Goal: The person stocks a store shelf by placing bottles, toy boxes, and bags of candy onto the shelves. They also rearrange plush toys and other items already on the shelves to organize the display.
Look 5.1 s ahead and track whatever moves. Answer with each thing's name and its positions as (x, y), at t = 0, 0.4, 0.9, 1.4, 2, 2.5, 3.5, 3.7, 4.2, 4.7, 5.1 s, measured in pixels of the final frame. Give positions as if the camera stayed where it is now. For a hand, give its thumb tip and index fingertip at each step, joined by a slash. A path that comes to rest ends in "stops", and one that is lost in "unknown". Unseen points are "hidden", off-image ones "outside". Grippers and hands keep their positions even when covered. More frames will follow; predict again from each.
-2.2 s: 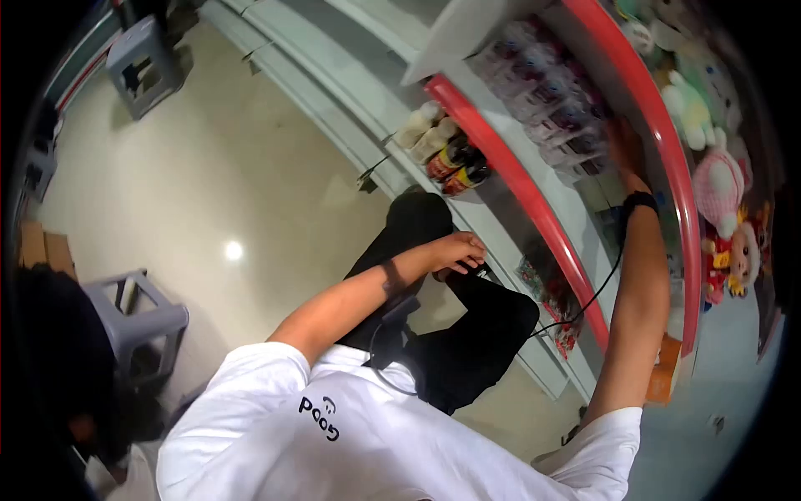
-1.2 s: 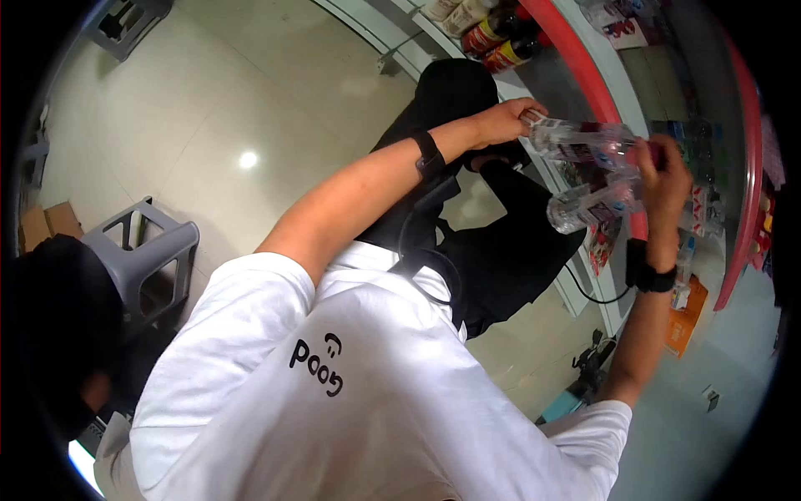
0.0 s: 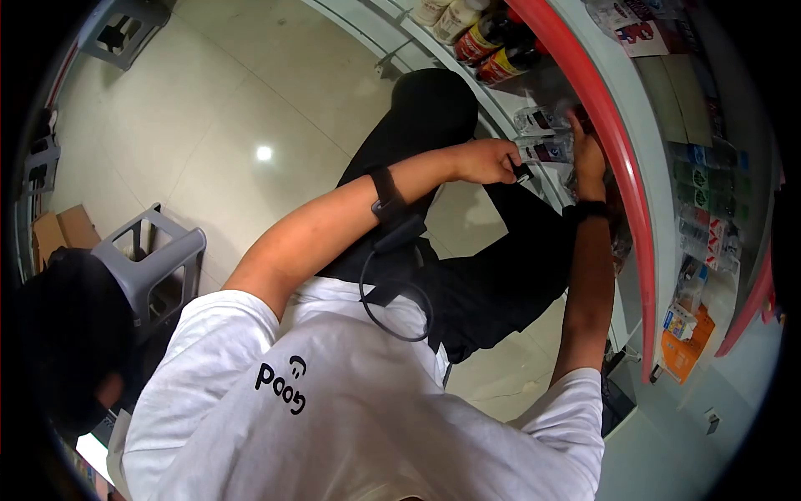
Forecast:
clear soda water bottle with magenta cap: (543, 120) (549, 118) (549, 118) (549, 118) (553, 117) (554, 86) hidden hidden hidden hidden hidden
clear soda water bottle with magenta cap: (548, 150) (560, 149) (557, 141) (565, 144) (571, 141) (573, 110) hidden hidden hidden hidden hidden
left hand: (513, 180)/(517, 165) (511, 181)/(515, 164) (510, 178)/(515, 162) (513, 179)/(516, 161) (513, 172)/(515, 153) (510, 164)/(509, 144) (509, 163)/(514, 146) (508, 164)/(514, 148) (508, 166)/(515, 151) (509, 165)/(518, 150) (513, 162)/(520, 159)
right hand: (570, 111)/(585, 103) (588, 126)/(592, 114) (597, 120)/(598, 118) (545, 148)/(555, 146) (524, 124)/(553, 131) (537, 88)/(549, 94) (567, 84)/(566, 83) (568, 92)/(567, 91) (566, 100)/(565, 101) (540, 90)/(543, 88) (551, 129)/(547, 126)

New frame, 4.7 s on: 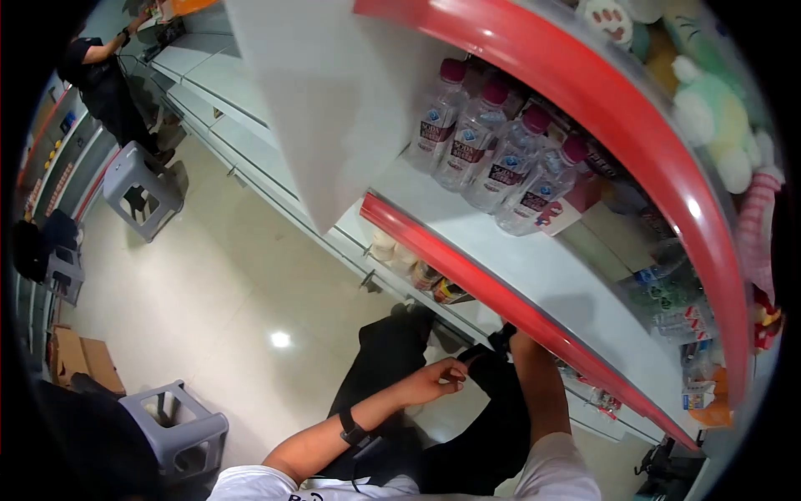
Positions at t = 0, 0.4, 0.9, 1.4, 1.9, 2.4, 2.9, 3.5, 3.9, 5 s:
clear soda water bottle with magenta cap: (506, 165) (506, 165) (506, 165) (506, 169) (499, 178) (463, 336) (479, 364) (481, 365) (491, 365) (566, 214)
left hand: (459, 385)/(466, 368) (460, 384)/(468, 377) (460, 385)/(465, 377) (458, 383)/(463, 374) (459, 385)/(464, 372) (392, 394)/(446, 347) (420, 400)/(470, 365) (441, 411)/(461, 363) (439, 424)/(478, 367) (437, 373)/(453, 342)
right hand: (490, 289)/(494, 285) (475, 360)/(474, 356) (536, 121)/(533, 92) (526, 133)/(528, 111) (527, 147)/(530, 116) (517, 310)/(509, 297) (560, 347)/(540, 342) (540, 336)/(547, 345) (498, 402)/(515, 326) (596, 175)/(606, 151)

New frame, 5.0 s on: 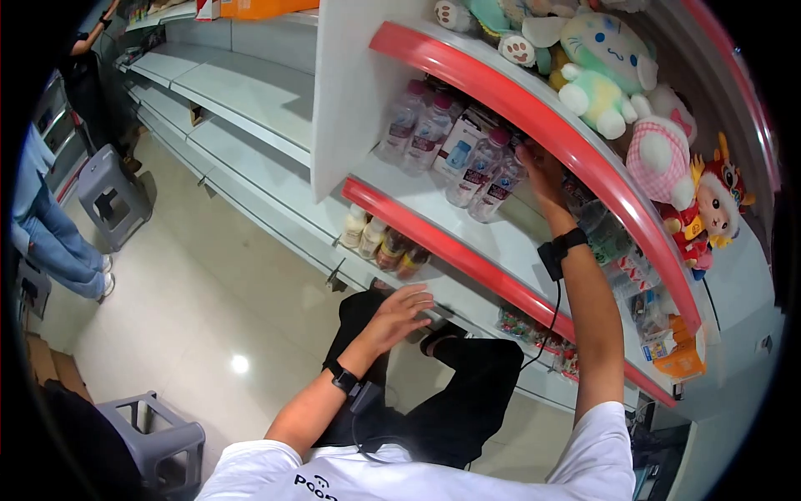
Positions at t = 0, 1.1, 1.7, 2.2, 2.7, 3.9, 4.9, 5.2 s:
clear soda water bottle with magenta cap: (499, 187) (479, 361) (460, 302) (458, 288) (463, 285) hidden hidden hidden
clear soda water bottle with magenta cap: (477, 170) (464, 332) (448, 285) (445, 271) (446, 268) hidden hidden hidden
left hand: (415, 307)/(423, 284) (424, 313)/(429, 306) (427, 322)/(429, 316) (427, 320)/(430, 315) (424, 325)/(428, 319) (424, 319)/(426, 314) (428, 323)/(431, 317) (415, 329)/(426, 323)
right hand: (514, 149)/(522, 135) (482, 316)/(493, 296) (453, 270)/(464, 256) (452, 255)/(465, 241) (463, 280)/(470, 282) (448, 256)/(444, 245) (435, 269)/(434, 266) (420, 302)/(424, 300)

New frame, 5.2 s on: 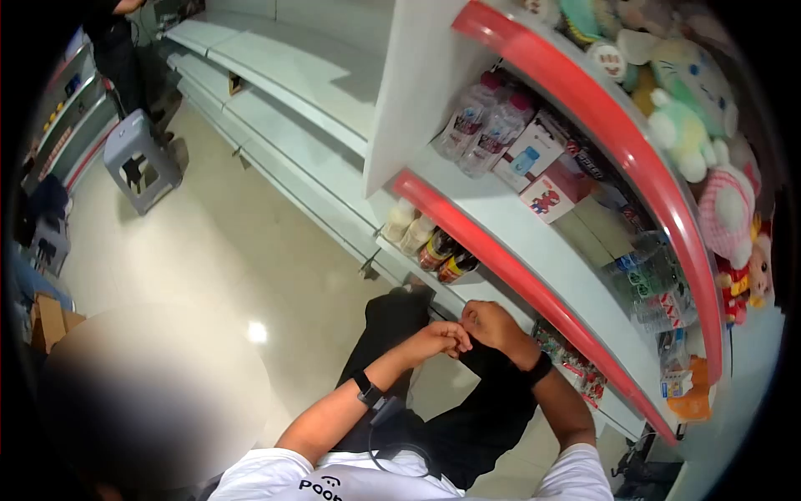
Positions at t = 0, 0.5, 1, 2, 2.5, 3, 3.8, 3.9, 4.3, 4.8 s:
clear soda water bottle with magenta cap: (467, 118) (458, 125) (455, 131) (469, 324) (491, 277) (489, 265) (482, 273) (482, 273) hidden hidden
clear soda water bottle with magenta cap: (494, 137) (482, 156) (480, 157) (484, 342) (504, 295) (501, 285) (503, 291) (502, 290) (491, 273) hidden
left hand: (454, 344)/(467, 338) (459, 342)/(470, 333) (455, 340)/(468, 328) (448, 327)/(453, 321) (454, 335)/(460, 329) (456, 333)/(462, 329) (451, 324)/(459, 317) (453, 325)/(461, 318) (439, 314)/(453, 310) (465, 319)/(473, 311)
right hand: (463, 316)/(468, 313) (494, 94)/(511, 83) (480, 120)/(489, 107) (492, 322)/(502, 313) (503, 267)/(515, 250) (516, 262)/(524, 250) (508, 298)/(502, 295) (498, 294)/(493, 293) (488, 269)/(493, 291) (491, 264)/(496, 278)

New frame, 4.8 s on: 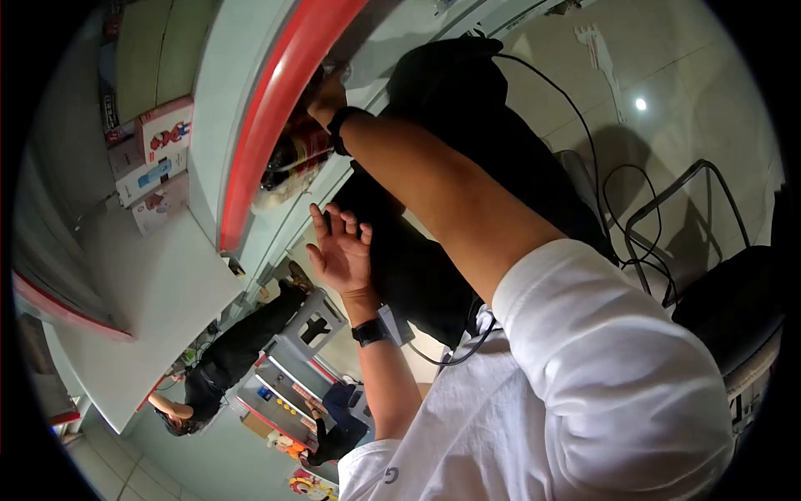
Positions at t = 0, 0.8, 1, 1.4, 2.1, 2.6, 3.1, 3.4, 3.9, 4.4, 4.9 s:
left hand: (305, 245)/(312, 202) (303, 247)/(313, 200) (302, 249)/(310, 205) (301, 253)/(308, 210) (296, 251)/(301, 212) (292, 262)/(281, 236) (65, 390)/(58, 401) (79, 352)/(80, 350) (82, 345)/(89, 331) stops
right hand: (310, 80)/(338, 57) (292, 74)/(332, 59) (288, 69)/(321, 52) (298, 66)/(320, 51) (323, 84)/(336, 79) (298, 322)/(234, 315) unknown

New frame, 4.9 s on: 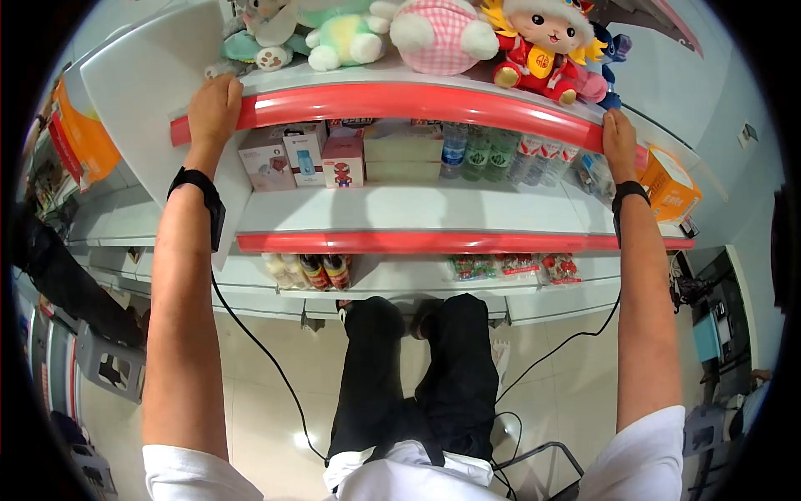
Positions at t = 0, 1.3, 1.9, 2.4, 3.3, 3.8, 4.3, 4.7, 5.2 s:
left hand: (235, 75)/(231, 81) (447, 322)/(447, 319) (454, 343)/(451, 336) (422, 317)/(428, 317) (400, 305)/(412, 273) (410, 315)/(422, 271) (408, 315)/(421, 272) (409, 320)/(422, 275) (411, 322)/(426, 278)
right hand: (605, 109)/(605, 112) (436, 214)/(431, 222) (468, 212)/(459, 221) (419, 266)/(415, 272) (387, 309)/(385, 281) (386, 319)/(388, 290) (384, 320)/(388, 288) (386, 324)/(389, 298) (388, 325)/(391, 302)

